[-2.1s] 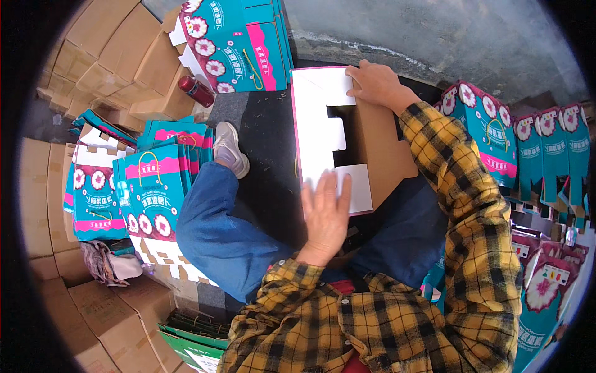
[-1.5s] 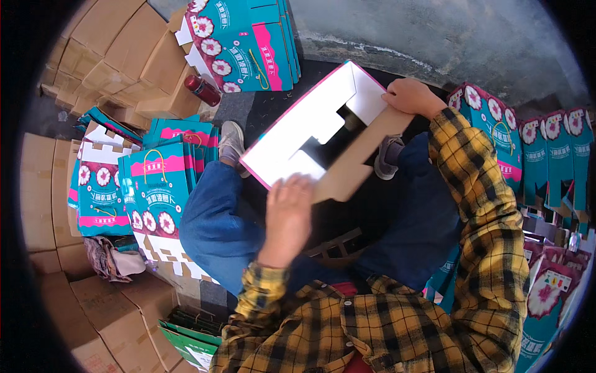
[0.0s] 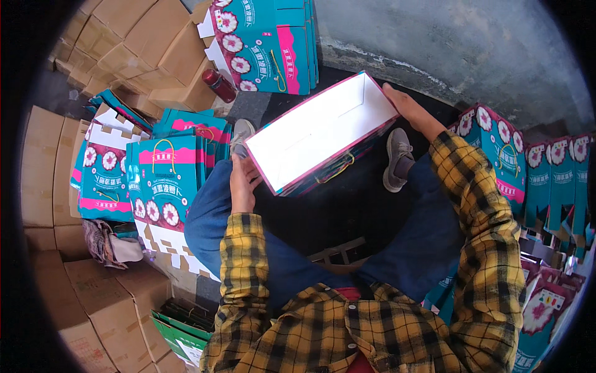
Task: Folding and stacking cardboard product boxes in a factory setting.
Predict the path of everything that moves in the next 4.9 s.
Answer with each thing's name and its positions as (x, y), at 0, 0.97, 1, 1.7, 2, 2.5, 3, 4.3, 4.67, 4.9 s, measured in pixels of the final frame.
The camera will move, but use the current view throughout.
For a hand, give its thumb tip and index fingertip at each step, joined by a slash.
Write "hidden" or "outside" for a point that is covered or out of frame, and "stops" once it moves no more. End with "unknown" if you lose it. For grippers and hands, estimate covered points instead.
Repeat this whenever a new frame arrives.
teal and pink cardboard gift box: (322, 136) (317, 132) (321, 132) (322, 149) (322, 149) (324, 149) (323, 151) (327, 152) stops
left hand: (233, 152)/(254, 152) (231, 162)/(248, 145) (234, 165)/(252, 150) (261, 161)/(269, 156) (273, 162)/(273, 160) (280, 165)/(272, 164) (268, 167)/(269, 168) (299, 177)/(266, 156) (282, 166)/(280, 165) (292, 171)/(284, 170)
right hand: (384, 82)/(375, 92) (406, 84)/(390, 93) (402, 89)/(390, 96) (369, 129)/(373, 117) (381, 130)/(383, 131) (366, 126)/(376, 126) (370, 95)/(373, 93) (382, 153)/(377, 135) (368, 131)/(381, 113) (368, 135)/(376, 130)

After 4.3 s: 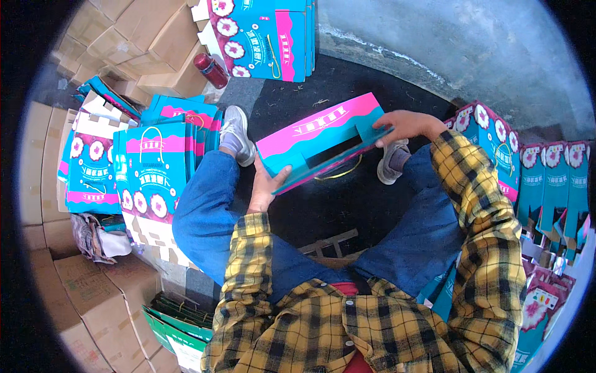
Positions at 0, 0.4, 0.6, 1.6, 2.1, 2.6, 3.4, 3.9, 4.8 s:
teal and pink cardboard gift box: (323, 143) (328, 141) (325, 144) (492, 113) (502, 139) (513, 150) (509, 146) stops
left hand: (292, 168)/(258, 146) (275, 156)/(272, 155) (285, 162)/(277, 161) (444, 132)/(435, 104) (473, 160)/(478, 124) (449, 176)/(448, 160) (216, 201)/(199, 186) (193, 204)/(195, 199) (155, 208)/(162, 201)
right hand: (380, 146)/(374, 126) (365, 122)/(378, 105) (365, 127)/(372, 121) (553, 144)/(549, 143) (529, 192)/(528, 199) (498, 147)/(503, 131) (426, 138)/(417, 115) (409, 169)/(401, 151) (413, 167)/(405, 151)

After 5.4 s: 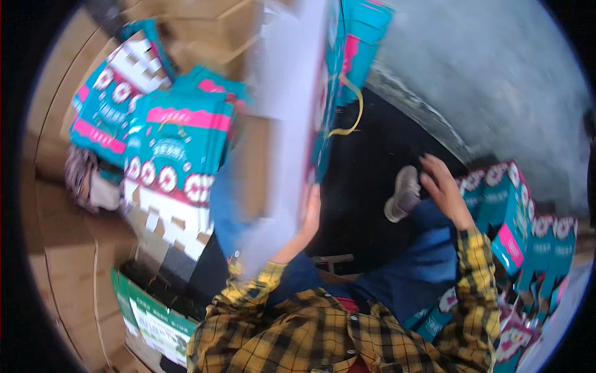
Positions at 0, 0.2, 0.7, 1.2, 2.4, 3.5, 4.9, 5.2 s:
teal and pink cardboard gift box: (296, 126) (386, 160) (390, 175) (388, 138) (374, 173) (399, 176) (390, 181) (397, 184)
left hand: (311, 191)/(309, 172) (344, 217)/(349, 192) (349, 234)/(359, 210) (334, 197)/(319, 163) (366, 195)/(368, 160) (334, 217)/(355, 193) (354, 213)/(360, 195) (385, 244)/(392, 219)
right hand: (422, 177)/(423, 158) (450, 129)/(413, 131) (432, 149)/(416, 152) (420, 143)/(412, 136) (393, 150)/(384, 129) (435, 135)/(431, 129) (407, 144)/(417, 123) (407, 145)/(417, 127)

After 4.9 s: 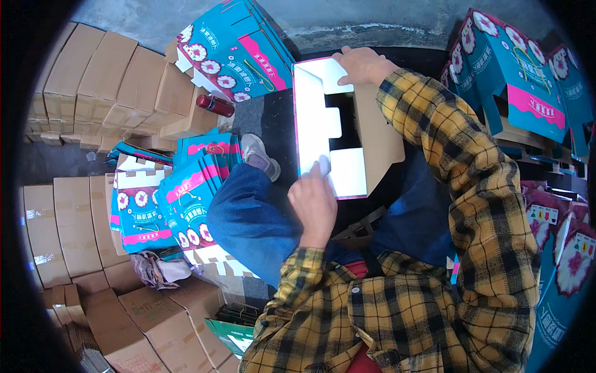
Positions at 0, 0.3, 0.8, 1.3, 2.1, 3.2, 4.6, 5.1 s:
teal and pink cardboard gift box: (337, 129) (339, 128) (312, 136) (312, 137) (312, 141) (311, 130) (324, 139) (322, 140)
left hand: (323, 178)/(315, 160) (374, 189)/(361, 163) (293, 200)/(283, 186) (315, 184)/(298, 165) (240, 182)/(257, 175) (255, 192)/(263, 178) (268, 171)/(269, 166) (296, 172)/(270, 160)
right hand: (343, 80)/(339, 55) (343, 81)/(342, 58) (357, 91)/(371, 87) (349, 138)/(336, 119) (340, 65)/(347, 67) (363, 74)/(356, 78) (350, 94)/(352, 80) (359, 106)/(357, 82)

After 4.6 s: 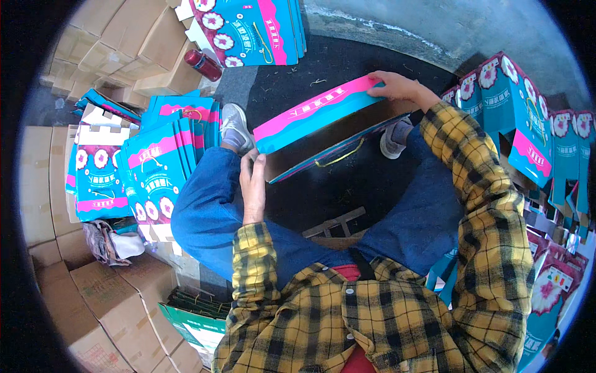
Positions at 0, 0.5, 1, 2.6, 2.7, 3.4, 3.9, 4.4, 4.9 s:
teal and pink cardboard gift box: (326, 129) (320, 129) (320, 128) (523, 104) (532, 105) (538, 104) (542, 111) stops
left hand: (259, 152)/(257, 145) (285, 158)/(257, 138) (285, 159)/(261, 142) (496, 111)/(488, 66) (509, 122)/(505, 79) (407, 177)/(409, 139) (261, 199)/(232, 174) (191, 197)/(194, 189) (192, 213)/(200, 200)
right hand: (365, 89)/(366, 76) (367, 103)/(371, 79) (375, 127)/(371, 116) (554, 174)/(557, 182) (550, 155)/(561, 170) (538, 116)/(556, 117) (417, 126)/(414, 106) (406, 134)/(403, 115) (405, 133)/(400, 116)

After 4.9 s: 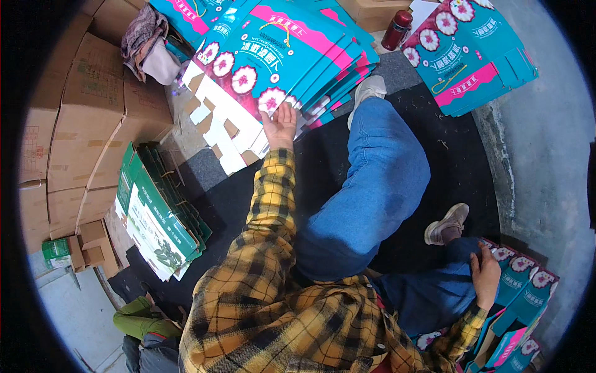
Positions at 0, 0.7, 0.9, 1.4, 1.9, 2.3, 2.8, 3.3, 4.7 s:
teal and pink cardboard gift box: (259, 63) (234, 58) (237, 64) (494, 81) (473, 204) (482, 189) (493, 209) (492, 209) (484, 209)
left hand: (259, 108)/(276, 106) (227, 88)/(233, 85) (249, 94)/(252, 88) (414, 91)/(409, 80) (423, 130)/(438, 126) (454, 120)/(464, 84) (465, 232)/(496, 172) (448, 189)/(483, 168) (449, 225)/(460, 208)
right hand: (476, 253)/(482, 241) (473, 255)/(479, 244) (473, 253)/(481, 241) (513, 255)/(530, 244) (478, 259)/(480, 241) (484, 232)/(491, 213) (498, 206)/(487, 203) (514, 202)/(506, 200) (510, 195)/(504, 193)

